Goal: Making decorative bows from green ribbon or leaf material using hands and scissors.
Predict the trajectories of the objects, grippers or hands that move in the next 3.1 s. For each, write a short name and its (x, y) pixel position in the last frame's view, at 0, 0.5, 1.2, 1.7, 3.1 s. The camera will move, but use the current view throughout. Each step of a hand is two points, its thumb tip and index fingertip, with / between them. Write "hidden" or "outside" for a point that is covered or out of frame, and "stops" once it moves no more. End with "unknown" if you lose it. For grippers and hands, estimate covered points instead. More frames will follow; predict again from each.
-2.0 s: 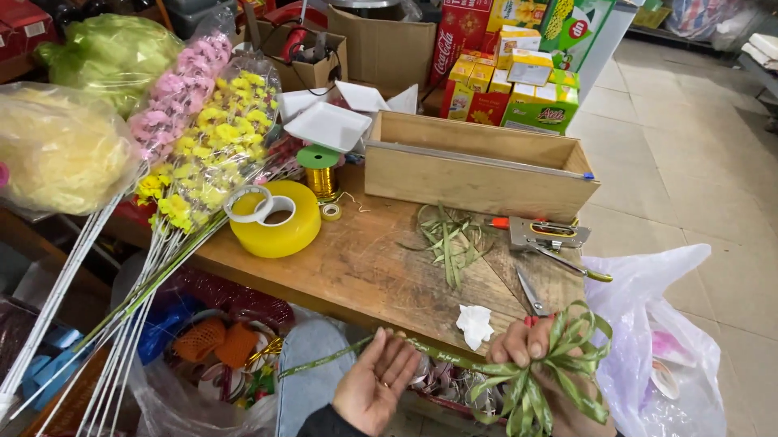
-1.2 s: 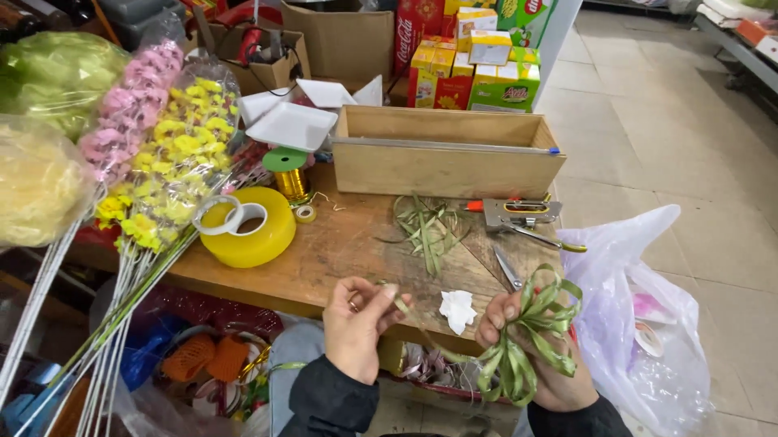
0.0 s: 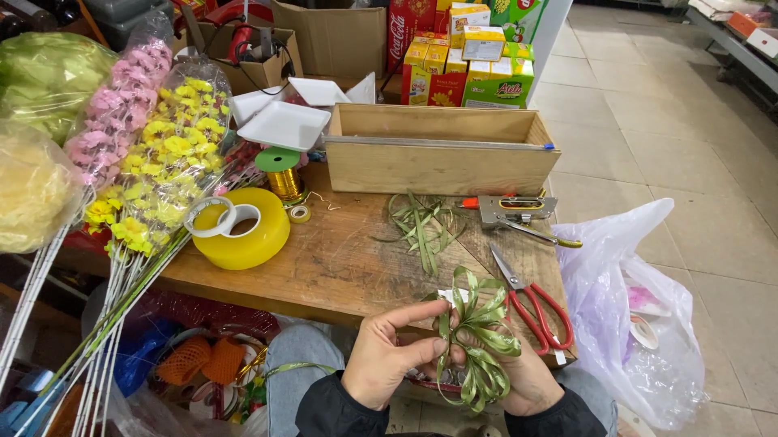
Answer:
green ribbon bow: (478, 340) (473, 337) (454, 335) (456, 323) (307, 306)
left hand: (445, 345)/(447, 305) (443, 344)/(447, 306) (453, 339)/(432, 319) (432, 331)/(423, 332) (308, 335)/(310, 338)
right hand: (458, 330)/(455, 324) (461, 326)/(448, 315) (447, 332)/(446, 315) (445, 325)/(443, 315) (420, 232)/(423, 231)

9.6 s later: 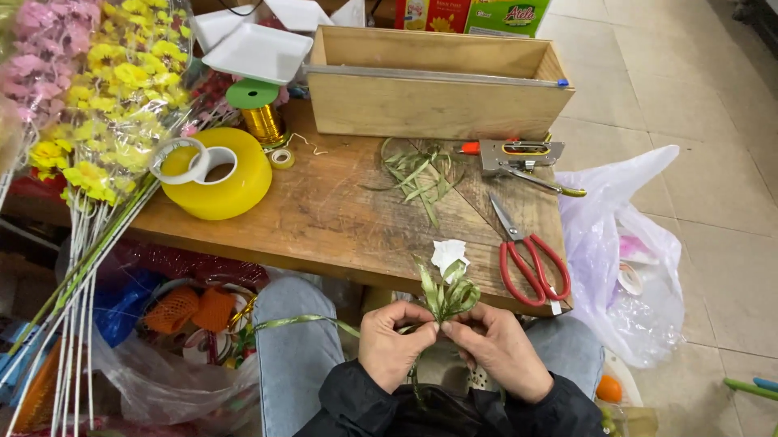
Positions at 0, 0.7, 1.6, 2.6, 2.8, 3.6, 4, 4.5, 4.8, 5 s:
green ribbon bow: (446, 295) (470, 322) (443, 372) (413, 394) (410, 398) (353, 408) outside outside outside (295, 420)
short green ribbon strip: hidden hidden (448, 311) (397, 349) (393, 346) (362, 344) (324, 390) outside (323, 384) (339, 328)
left hand: (437, 325)/(434, 323) (457, 350)/(453, 345) (440, 338)/(436, 340) (388, 370)/(388, 369) (384, 367)/(385, 366) (343, 375)/(339, 368) (292, 429)/(278, 422) outside (290, 408)/(294, 399) (312, 361)/(316, 359)
right hand: (444, 325)/(445, 328) (458, 349)/(463, 350) (468, 340)/(464, 337) (406, 394)/(400, 392) (402, 396)/(400, 395) (367, 428)/(380, 425) outside outside (374, 434)/(376, 424) (398, 364)/(401, 361)

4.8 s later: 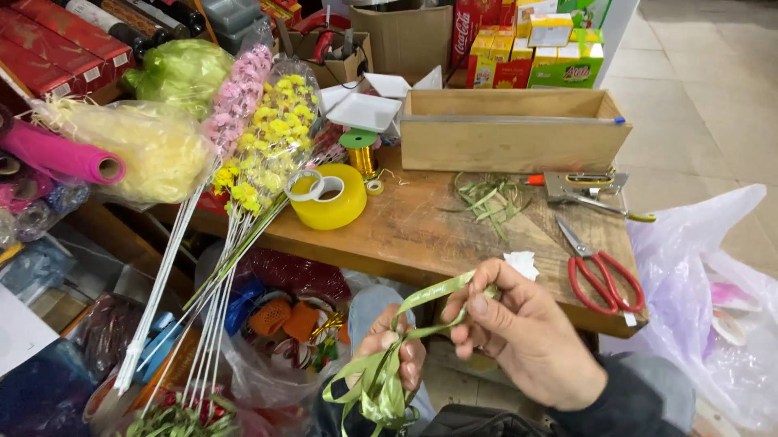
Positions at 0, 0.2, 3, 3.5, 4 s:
green ribbon bow: (377, 382) (393, 361) hidden hidden hidden
short green ribbon strip: (428, 301) (432, 283) hidden hidden hidden
left hand: (395, 338)/(397, 332) (407, 317)/(409, 317) unknown

